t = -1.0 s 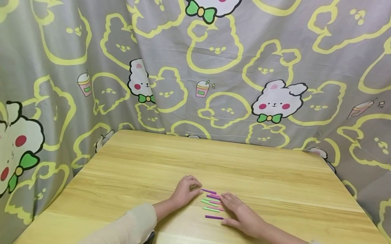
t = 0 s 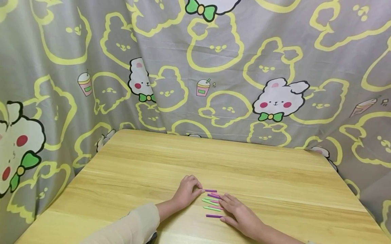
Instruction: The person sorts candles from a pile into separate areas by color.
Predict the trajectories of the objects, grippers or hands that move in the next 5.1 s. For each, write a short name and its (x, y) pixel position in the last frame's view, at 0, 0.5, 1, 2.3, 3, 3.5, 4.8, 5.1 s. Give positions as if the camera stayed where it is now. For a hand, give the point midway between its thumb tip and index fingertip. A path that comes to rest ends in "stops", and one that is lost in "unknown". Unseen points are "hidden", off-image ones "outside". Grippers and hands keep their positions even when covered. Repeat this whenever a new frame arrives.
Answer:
purple candle: (210, 190) (210, 191) (209, 189) (195, 174) stops
left hand: (203, 192) (203, 192) (202, 191) (189, 176) (188, 176) (188, 175) (206, 189) (209, 192)

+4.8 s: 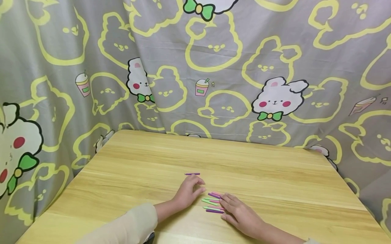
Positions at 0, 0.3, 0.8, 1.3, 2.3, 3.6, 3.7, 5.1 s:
purple candle: (215, 195) (215, 195) (216, 196) (216, 196) (215, 196) (203, 188) (202, 187) (194, 178)
left hand: (205, 189) (209, 192) (210, 195) (210, 195) (207, 196) (196, 190) (195, 188) (187, 180)

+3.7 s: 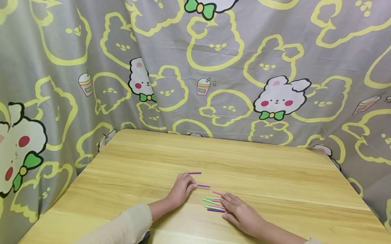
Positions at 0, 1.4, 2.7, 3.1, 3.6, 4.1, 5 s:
purple candle: (203, 186) (195, 177) stops
left hand: (197, 187) (189, 179) (189, 177) (194, 186) (202, 202) (208, 213) (209, 214)

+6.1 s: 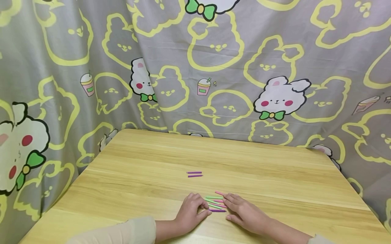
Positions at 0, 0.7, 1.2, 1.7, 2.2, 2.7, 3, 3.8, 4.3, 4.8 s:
purple candle: (218, 211) (217, 213) (215, 215) (211, 207) (206, 198) (201, 191) (198, 186) (195, 181) stops
left hand: (210, 214) (209, 214) (208, 216) (203, 210) (197, 201) (192, 193) (190, 189) (188, 183) stops

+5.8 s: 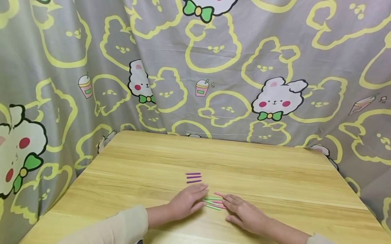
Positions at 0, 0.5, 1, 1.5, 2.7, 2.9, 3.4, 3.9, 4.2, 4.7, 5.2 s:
pink candle: (221, 195) (221, 195) (221, 195) (221, 195) (222, 195) (221, 195) (222, 195) (223, 194) (225, 189) (227, 178) (229, 175)
left hand: (207, 198) (209, 210) stops
right hand: (224, 211) (224, 211) (223, 210) (230, 194) (229, 200) (229, 199) (229, 198) (230, 197) (232, 191) (234, 182) (236, 178)

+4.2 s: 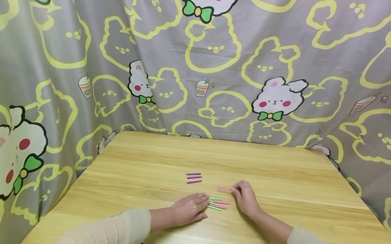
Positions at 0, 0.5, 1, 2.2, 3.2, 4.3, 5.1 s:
pink candle: (225, 190) (227, 178) stops
right hand: (233, 192) (235, 182) (236, 178) (234, 180) (235, 185) (228, 206) (228, 206)

